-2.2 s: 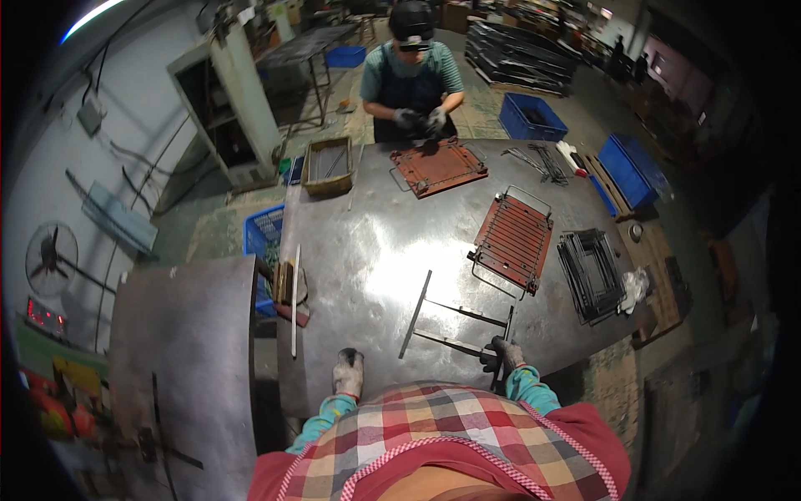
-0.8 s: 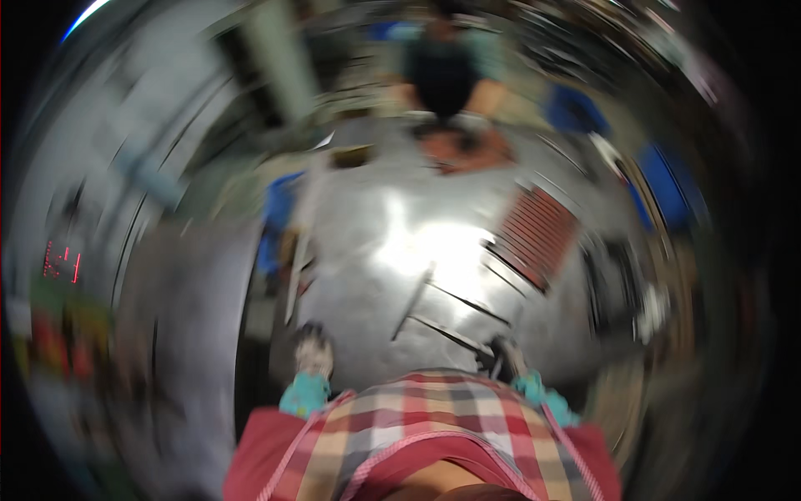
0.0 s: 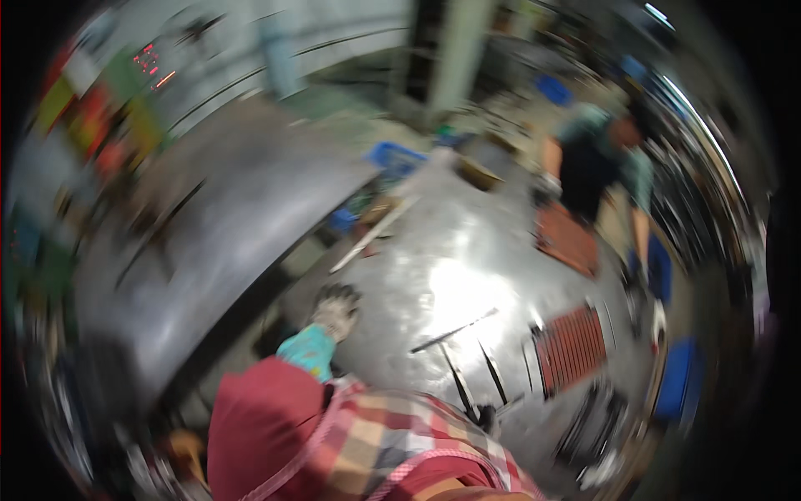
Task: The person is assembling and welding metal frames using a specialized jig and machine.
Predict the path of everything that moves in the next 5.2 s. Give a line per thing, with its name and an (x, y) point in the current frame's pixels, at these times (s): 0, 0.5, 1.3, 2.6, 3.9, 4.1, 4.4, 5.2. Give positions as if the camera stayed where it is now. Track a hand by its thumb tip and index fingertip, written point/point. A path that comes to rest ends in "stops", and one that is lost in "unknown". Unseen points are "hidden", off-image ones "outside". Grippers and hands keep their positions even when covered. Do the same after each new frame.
red welding jig with handles: (568, 240) (568, 240) (568, 240) (568, 240) (568, 240) (568, 240) (568, 240) (475, 259)
wire rack: hidden hidden hidden hidden (572, 241) (572, 241) (572, 241) (483, 259)
left hand: (355, 312)/(355, 298) (343, 312)/(343, 294) (343, 312)/(342, 295) (340, 311)/(341, 294) (343, 312)/(343, 295) (343, 313)/(343, 295) (343, 312)/(343, 294) (449, 259)/(442, 275)
right hand: (488, 409)/(475, 409) (480, 406)/(478, 405) (479, 405)/(477, 403) (480, 405)/(478, 404) (481, 406)/(474, 404) (480, 406)/(473, 405) (481, 406)/(473, 405) (500, 424)/(499, 421)

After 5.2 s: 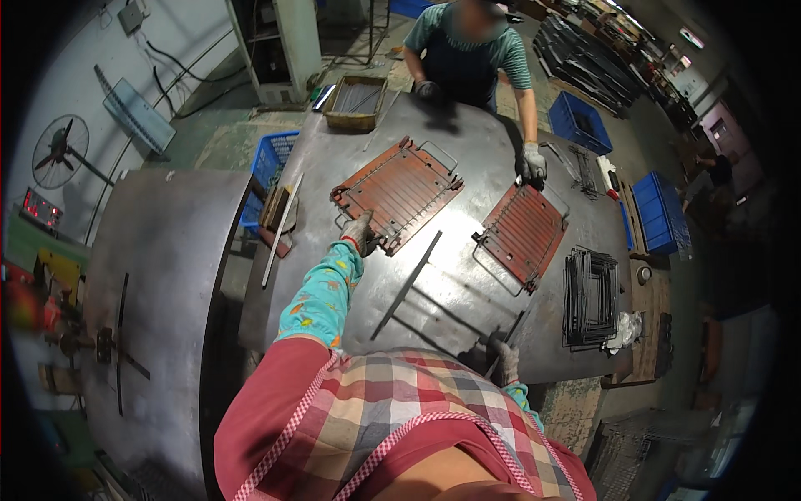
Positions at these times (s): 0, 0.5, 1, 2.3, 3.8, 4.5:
ladder-shaped metal clamp frame: (451, 311) (397, 285) (380, 291) (370, 302) (141, 350) (142, 337)
red welding jig with handles: (397, 195) (374, 285) (374, 293) (369, 303) (137, 359) (146, 337)
wire rack: (397, 194) (369, 287) (367, 295) (363, 308) (113, 378) (117, 356)
left hand: (368, 208)/(370, 227) (320, 284)/(310, 298) (328, 304)/(313, 307) (322, 320)/(309, 329) (132, 392)/(140, 400) (134, 378)/(141, 387)
right hand: (495, 340)/(493, 337) (449, 285)/(447, 283) (430, 283)/(444, 272) (423, 280)/(434, 280) (144, 299)/(154, 277) (142, 286)/(153, 262)

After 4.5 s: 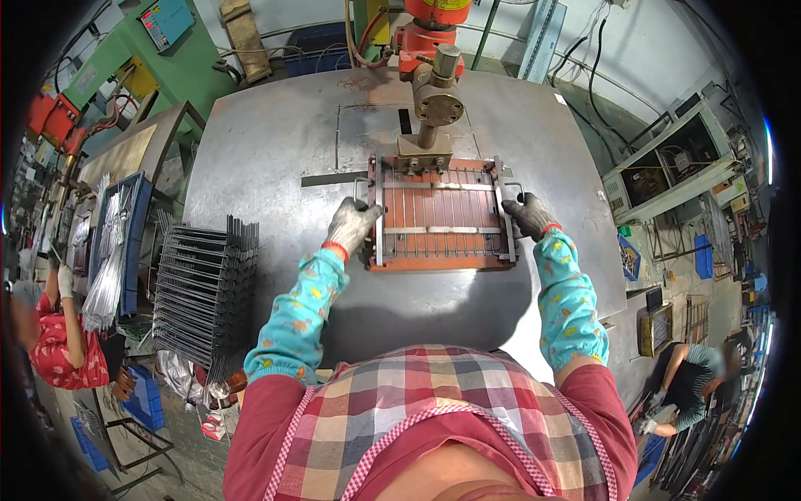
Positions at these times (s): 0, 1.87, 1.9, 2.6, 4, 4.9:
ladder-shaped metal clamp frame: (441, 209) (414, 205) (408, 208) (399, 205) (423, 210) (417, 210)
red welding jig with handles: (441, 214) (412, 217) (406, 219) (395, 217) (421, 216) (415, 218)
wire rack: (441, 212) (414, 214) (408, 216) (398, 214) (422, 214) (417, 215)
left hand: (382, 209)/(361, 210) (354, 212)/(342, 216) (342, 214)/(333, 218) (306, 200)/(311, 208) (359, 209)/(325, 194) (351, 211)/(324, 197)
right hand: (505, 202)/(522, 200) (480, 197)/(499, 195) (471, 198)/(491, 195) (460, 191)/(478, 179) (484, 191)/(503, 169) (475, 191)/(499, 174)

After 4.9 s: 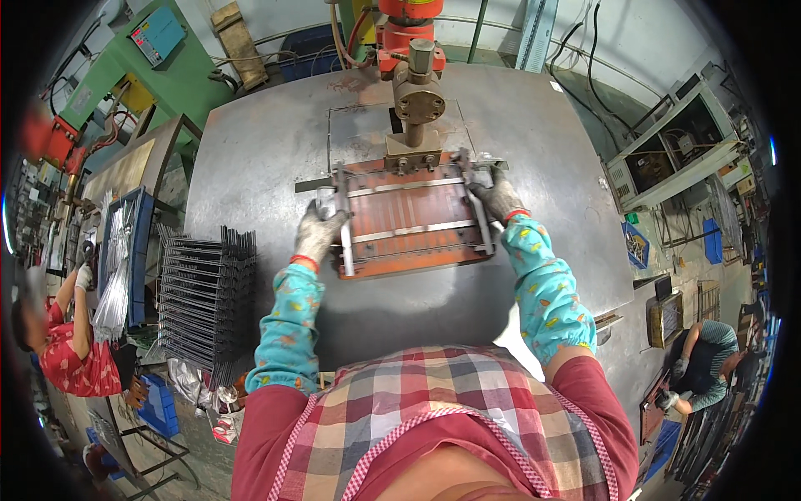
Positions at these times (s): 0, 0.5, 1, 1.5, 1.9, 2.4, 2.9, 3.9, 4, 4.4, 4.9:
ladder-shaped metal clamp frame: (409, 209) (392, 210) (416, 259) (593, 218) (585, 235) stops
red welding jig with handles: (412, 217) (395, 216) (412, 257) (407, 252) (410, 252) (411, 255) (409, 267) stops
wire rack: (412, 214) (395, 214) (413, 257) (409, 252) (411, 252) (410, 253) (406, 252) (182, 307) (194, 304) (194, 304) hidden
left hand: (345, 214)/(318, 202) (323, 216)/(306, 209) (322, 260)/(323, 247) (334, 210)/(315, 215) (332, 214)/(315, 222) (334, 215)/(320, 221) (347, 247)/(342, 238) (164, 341)/(169, 348) (170, 344)/(172, 353) (167, 340)/(166, 340) (322, 273)/(330, 273)
right hand: (470, 186)/(494, 167) (456, 190)/(480, 162) (484, 234)/(490, 207) (635, 248)/(644, 237) (554, 201)/(568, 197) (456, 172)/(469, 172) (483, 146)/(479, 149) (514, 216)/(512, 225) (514, 216)/(512, 226) (522, 226)/(521, 223) (487, 252)/(491, 246)

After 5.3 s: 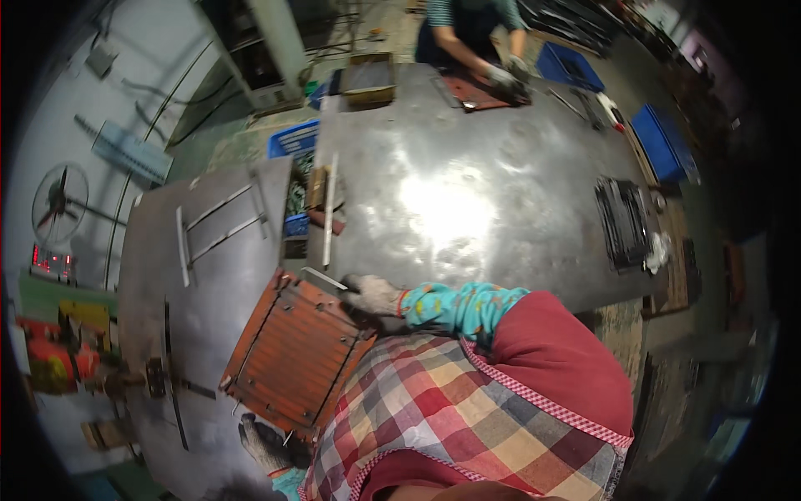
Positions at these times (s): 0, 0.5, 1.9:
red welding jig with handles: (298, 353) (469, 249) (494, 247)
left hand: (250, 419)/(257, 421) (400, 241)/(397, 251) (439, 245)/(428, 252)
right hand: (344, 294)/(347, 287) (596, 242)/(592, 250) (654, 226)/(651, 226)

